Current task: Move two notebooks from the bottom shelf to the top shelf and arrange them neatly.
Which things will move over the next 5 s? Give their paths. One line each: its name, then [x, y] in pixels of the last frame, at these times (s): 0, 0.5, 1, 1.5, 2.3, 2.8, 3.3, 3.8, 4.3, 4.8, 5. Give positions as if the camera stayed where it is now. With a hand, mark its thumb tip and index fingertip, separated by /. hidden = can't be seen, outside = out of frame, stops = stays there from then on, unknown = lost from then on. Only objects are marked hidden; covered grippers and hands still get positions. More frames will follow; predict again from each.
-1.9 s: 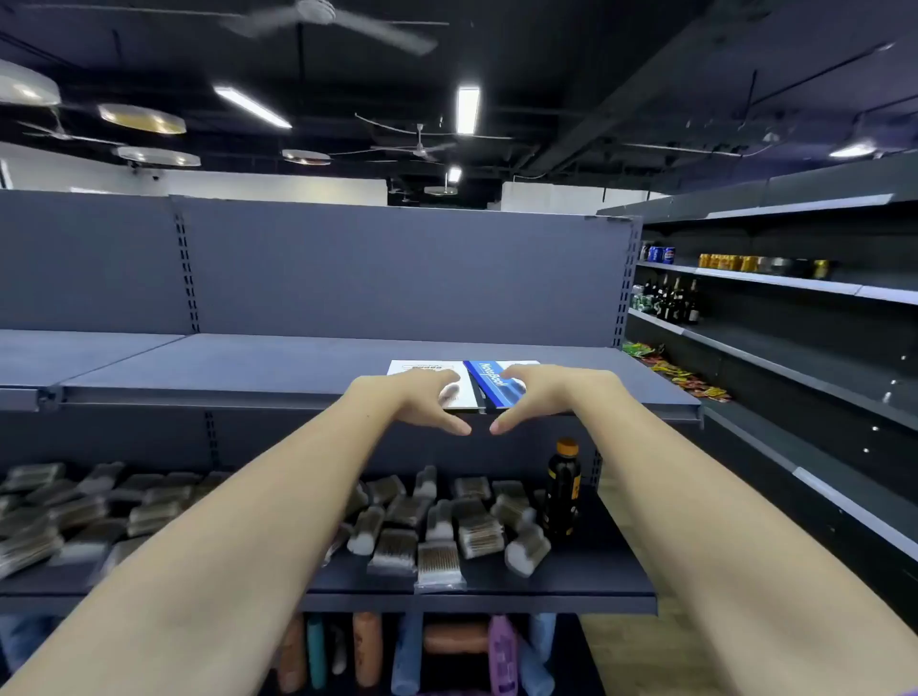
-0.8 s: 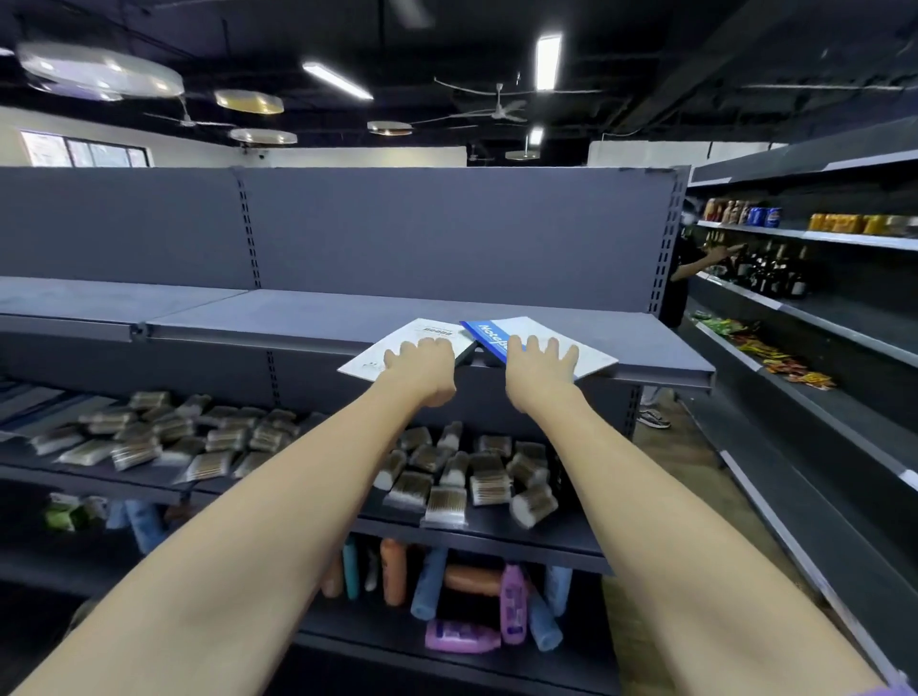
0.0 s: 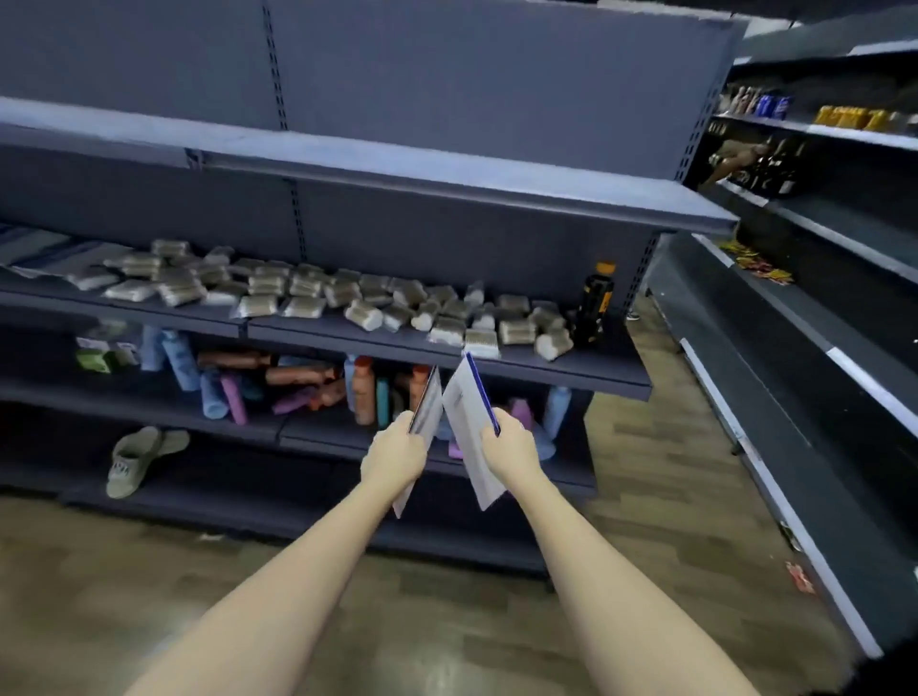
gray and white notebook: [422, 435] [338, 614] [304, 666] outside outside outside outside outside outside outside outside
blue and white notebook: [475, 428] [398, 594] [368, 623] [319, 628] outside outside outside outside outside outside outside
left hand: [408, 438]/[415, 420] [339, 608]/[338, 601] [302, 650]/[305, 635] outside outside outside outside outside outside outside outside
right hand: [490, 427]/[478, 430] [414, 581]/[406, 577] [379, 605]/[361, 603] [327, 603]/[306, 610] [130, 694]/outside outside outside outside outside outside outside

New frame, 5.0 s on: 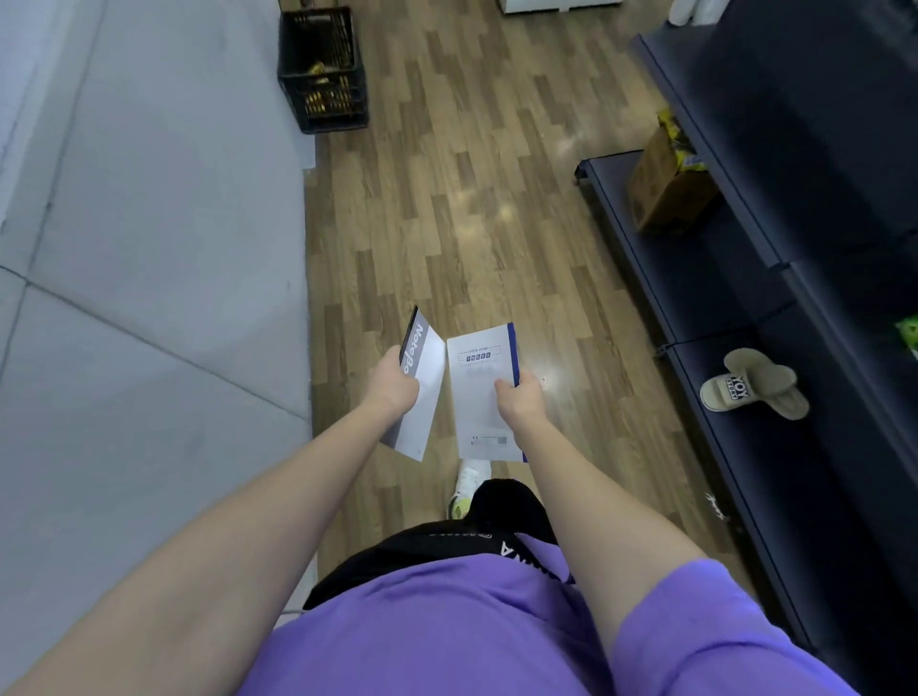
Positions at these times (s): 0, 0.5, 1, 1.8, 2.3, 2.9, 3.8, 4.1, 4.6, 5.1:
gray and white notebook: [419, 385] [443, 283] [504, 214] [619, 152] [728, 72] outside outside outside outside outside
blue and white notebook: [485, 393] [503, 311] [526, 282] [625, 232] [739, 156] outside outside outside outside outside
left hand: [400, 378]/[413, 367] [428, 273]/[443, 270] [494, 198]/[510, 203] [620, 136]/[633, 137] [724, 56]/[736, 61] outside outside outside outside outside
right hand: [503, 384]/[494, 373] [521, 303]/[513, 290] [540, 276]/[543, 265] [642, 223]/[647, 214] [762, 143]/[767, 128] outside outside outside outside outside

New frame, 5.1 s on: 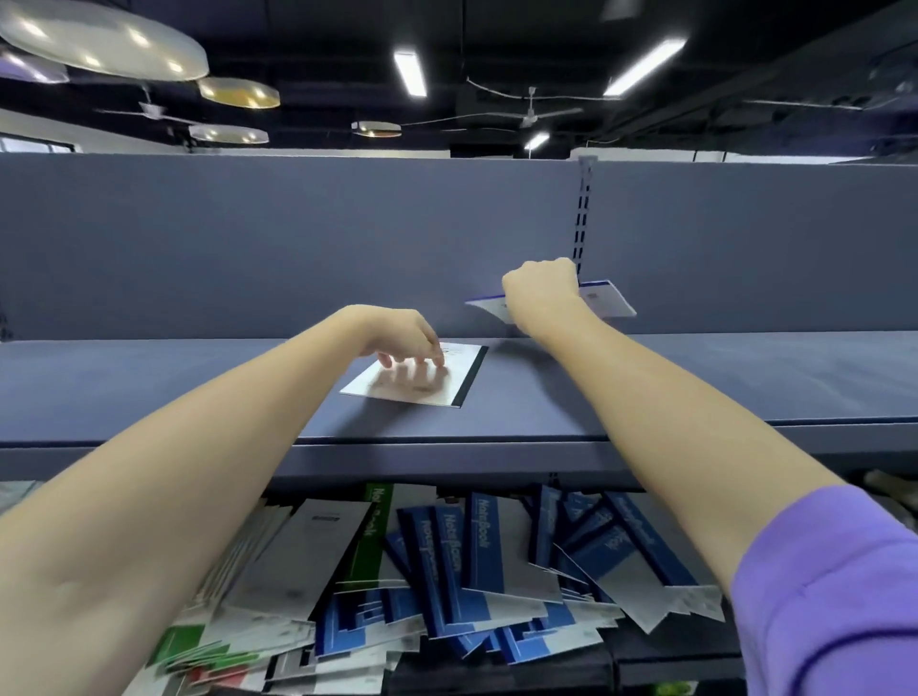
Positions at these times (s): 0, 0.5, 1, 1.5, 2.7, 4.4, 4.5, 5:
gray and white notebook: [419, 375] [461, 374] [466, 373] [518, 380] [480, 279] [458, 307] [462, 310] [456, 366]
blue and white notebook: [552, 303] [555, 348] [572, 363] [614, 370] stops
left hand: [430, 356]/[440, 371] [440, 361]/[472, 367] [446, 353]/[477, 369] [498, 362]/[512, 365] [457, 259]/[461, 256] [406, 289]/[406, 280] [405, 302]/[408, 290] [416, 365]/[423, 369]
right hand: [538, 304]/[523, 305] [577, 350]/[574, 352] [593, 358]/[574, 363] [558, 356]/[569, 356] [541, 250]/[531, 275] [540, 365]/[555, 356] [545, 364]/[552, 358] [565, 360]/[560, 357]

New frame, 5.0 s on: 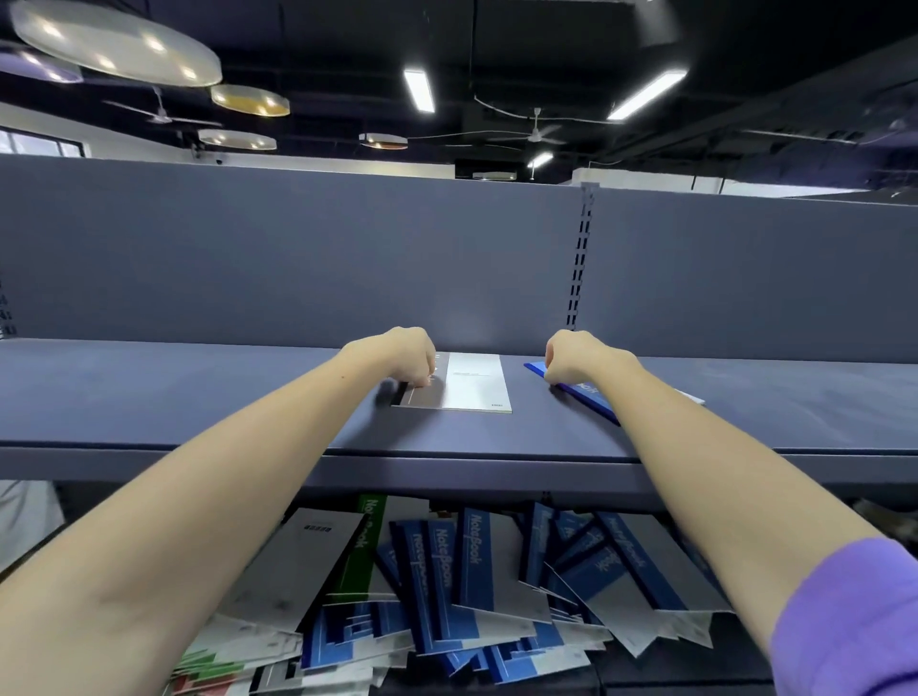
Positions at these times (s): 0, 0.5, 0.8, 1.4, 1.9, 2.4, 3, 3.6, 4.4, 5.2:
gray and white notebook: [455, 382] [462, 382] [450, 389] [455, 397] [447, 402] [433, 403] [435, 397] [446, 409] [421, 412] [417, 396]
blue and white notebook: [602, 392] [579, 386] [578, 385] [573, 383] [571, 379] [551, 392] [555, 390] [562, 370] [565, 388] [531, 386]
left hand: [416, 378]/[422, 383] [436, 383]/[445, 381] [449, 384]/[439, 386] [468, 401]/[480, 386] [453, 402]/[476, 387] [477, 404]/[460, 374] [475, 404]/[464, 372] [491, 398]/[456, 390] [454, 378]/[450, 368] [444, 386]/[431, 377]
right hand: [562, 380]/[558, 376] [549, 378]/[542, 369] [544, 375]/[534, 369] [545, 369]/[533, 376] [547, 373]/[544, 379] [531, 384]/[556, 385] [544, 383]/[580, 366] [591, 346]/[582, 340] [568, 382]/[588, 352] [511, 382]/[491, 378]

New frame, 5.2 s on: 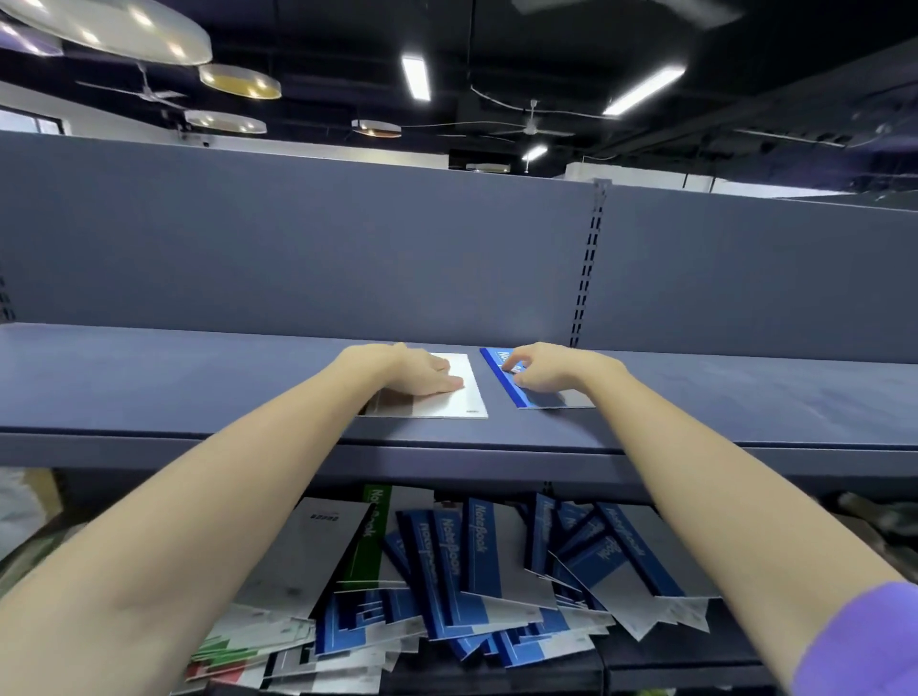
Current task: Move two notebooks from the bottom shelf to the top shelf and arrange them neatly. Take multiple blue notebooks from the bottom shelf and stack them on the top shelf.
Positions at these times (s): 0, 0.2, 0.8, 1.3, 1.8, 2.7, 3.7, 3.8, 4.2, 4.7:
gray and white notebook: [427, 387] [430, 381] [439, 379] [425, 376] [446, 388] stops
gray and white notebook: [304, 555] [304, 555] [304, 555] [304, 555] [304, 555] [304, 555] [297, 583] [310, 588] [338, 618] [443, 695]
blue and white notebook: [505, 552] [505, 552] [505, 552] [505, 552] [505, 552] [505, 552] [475, 566] [472, 566] [471, 587] [527, 655]
left hand: [459, 379]/[443, 369] [459, 372]/[450, 369] [456, 360]/[450, 364] [472, 383]/[458, 398] [507, 529]/[502, 508] [406, 605]/[408, 561] [364, 641]/[363, 593] [363, 659]/[368, 594] [362, 662]/[380, 622] outside/[453, 646]
right hand: [524, 375]/[503, 371] [527, 373]/[514, 372] [528, 383]/[514, 383] [544, 395]/[524, 383] [590, 560]/[577, 555] [477, 613]/[484, 575] [448, 658]/[447, 594] [448, 655]/[445, 588] [468, 663]/[444, 610] outside/[558, 693]

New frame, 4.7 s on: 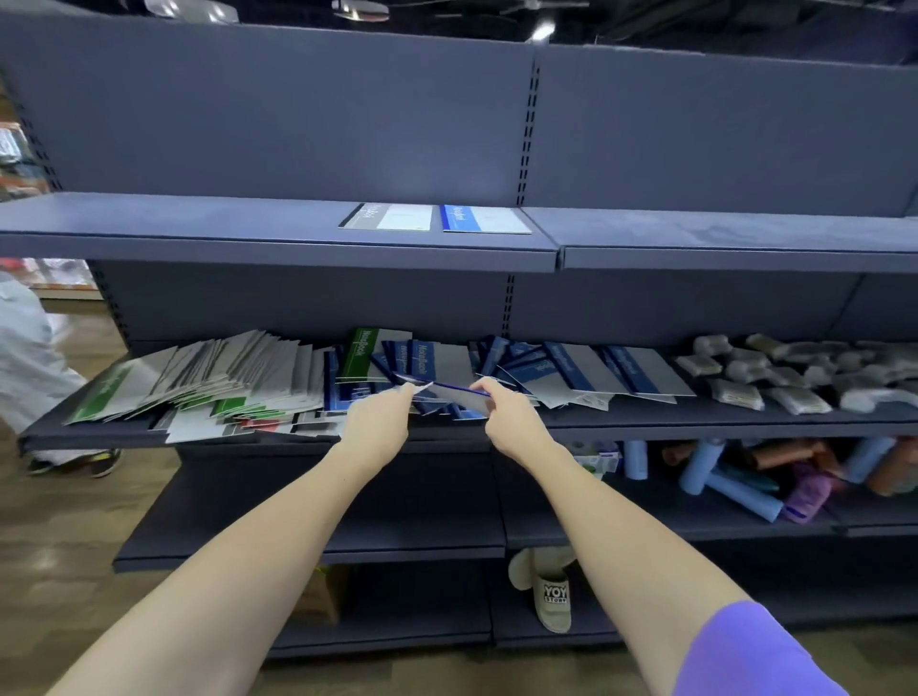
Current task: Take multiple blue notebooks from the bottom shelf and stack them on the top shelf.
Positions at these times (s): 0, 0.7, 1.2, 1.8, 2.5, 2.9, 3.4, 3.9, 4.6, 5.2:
gray and white notebook: [397, 395] [505, 247] [463, 100] [426, 134] [389, 195] stops
blue and white notebook: [462, 397] [560, 244] [554, 161] [520, 169] [505, 169] [490, 213] [484, 215] [489, 211] [493, 222] [488, 227]
left hand: [386, 409]/[409, 383] [460, 246]/[481, 221] [416, 115]/[438, 90] [387, 153]/[409, 138] [398, 196]/[424, 186] [398, 212]/[416, 209] stops
right hand: [505, 422]/[472, 400] [620, 226]/[608, 203] [624, 135]/[642, 106] [559, 169]/[571, 139] [540, 160]/[522, 136] [522, 222]/[505, 219] [496, 210]/[495, 214] [535, 194]/[515, 195] [469, 229]/[474, 220] [488, 202]/[502, 225]

